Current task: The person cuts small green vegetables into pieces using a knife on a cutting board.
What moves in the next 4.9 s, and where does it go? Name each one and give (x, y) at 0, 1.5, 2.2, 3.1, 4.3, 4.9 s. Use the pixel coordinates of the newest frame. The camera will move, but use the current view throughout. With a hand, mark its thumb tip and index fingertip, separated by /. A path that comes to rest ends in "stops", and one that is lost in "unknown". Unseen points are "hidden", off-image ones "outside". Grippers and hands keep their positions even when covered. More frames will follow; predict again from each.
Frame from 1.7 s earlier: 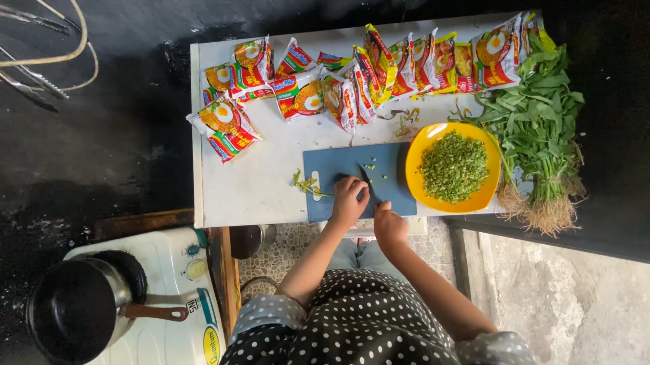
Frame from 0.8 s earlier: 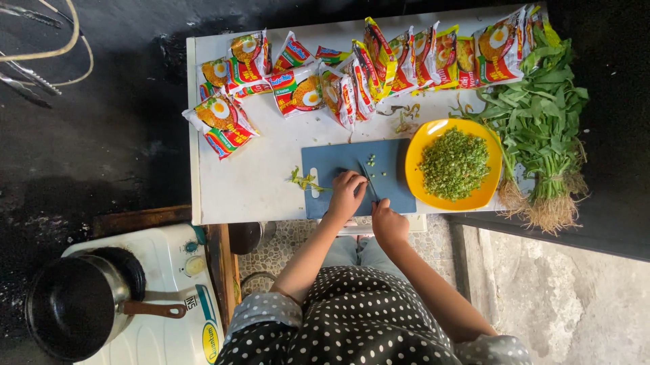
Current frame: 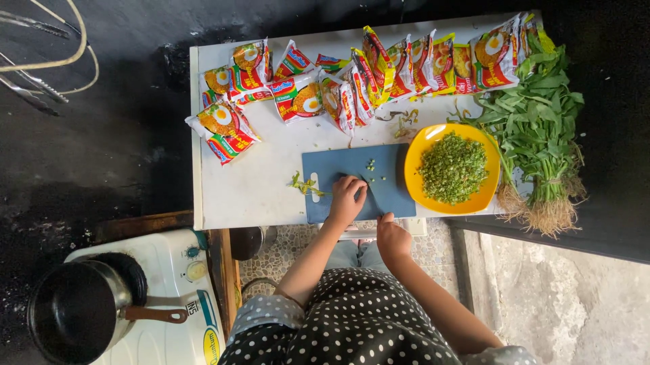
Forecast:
small kitchen knife: (376, 202) (367, 190) (370, 195) (367, 188) (368, 177) (366, 182)
right hand: (379, 217)/(387, 226) (370, 204)/(380, 211) (373, 212)/(382, 219) (369, 204)/(379, 212) (370, 192)/(380, 198) (369, 198)/(380, 205)

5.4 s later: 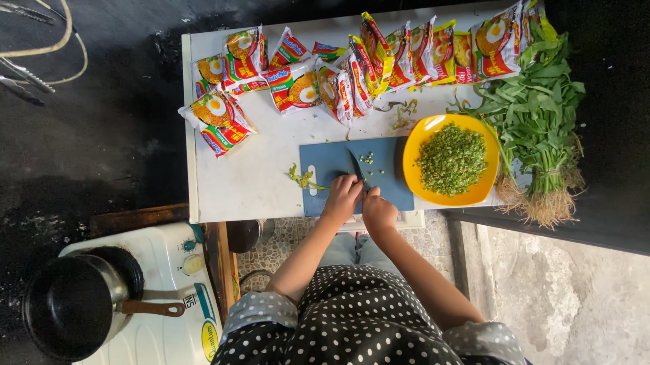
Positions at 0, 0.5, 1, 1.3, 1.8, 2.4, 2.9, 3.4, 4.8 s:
small kitchen knife: (362, 176) (369, 194) (374, 187) (373, 193) (373, 191) (371, 190) (373, 190) (374, 176) (371, 188)
right hand: (366, 194)/(375, 201) (371, 211)/(381, 218) (374, 202)/(385, 207) (378, 214)/(379, 192) (382, 217)/(378, 194) (387, 221)/(376, 191) (392, 224)/(380, 194) (388, 205)/(379, 176) (389, 220)/(376, 189)

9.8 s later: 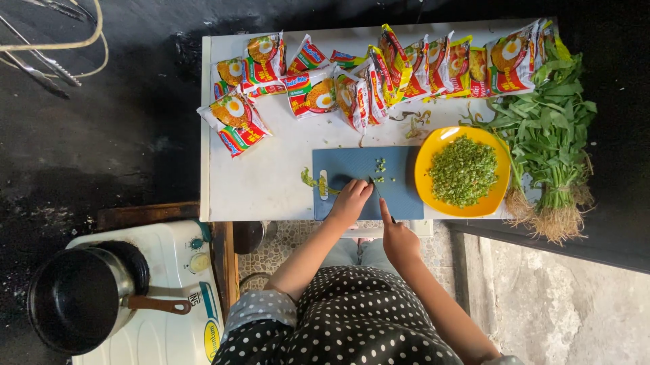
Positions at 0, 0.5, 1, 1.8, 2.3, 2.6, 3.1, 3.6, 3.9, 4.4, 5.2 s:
right hand: (391, 232)/(384, 200) (387, 219)/(384, 190) (391, 233)/(386, 205) (390, 230)/(382, 197) (394, 232)/(386, 201) (391, 232)/(385, 202) (395, 235)/(383, 205) (395, 237)/(384, 205) (398, 244)/(390, 211) (392, 237)/(384, 205) (383, 232)/(376, 197)

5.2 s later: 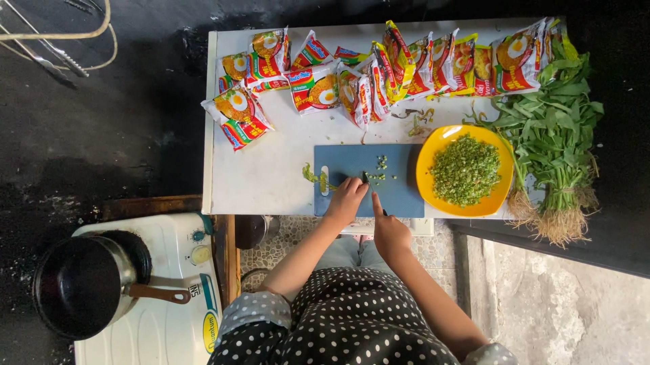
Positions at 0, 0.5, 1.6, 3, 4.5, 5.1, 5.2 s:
small kitchen knife: (374, 193) (382, 193) (382, 197) stops
right hand: (382, 228)/(377, 193) (393, 228)/(386, 194) (390, 232)/(386, 199) (403, 229)/(392, 197) (406, 233)/(391, 199) (391, 216)/(402, 219) (391, 216)/(402, 219)

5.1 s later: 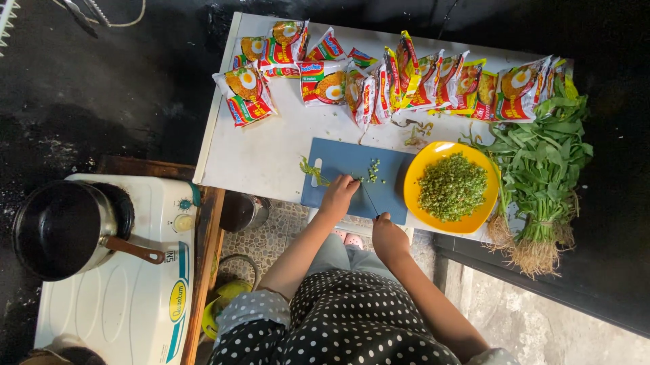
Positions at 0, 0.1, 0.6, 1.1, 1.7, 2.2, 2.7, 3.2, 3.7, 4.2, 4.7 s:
right hand: (375, 221)/(385, 226) (375, 221)/(385, 226) (373, 223)/(382, 226) (370, 214)/(378, 216) (377, 230)/(387, 233) (372, 221)/(383, 226) (372, 220)/(381, 223) (366, 211)/(375, 216) (371, 224)/(380, 230) stops

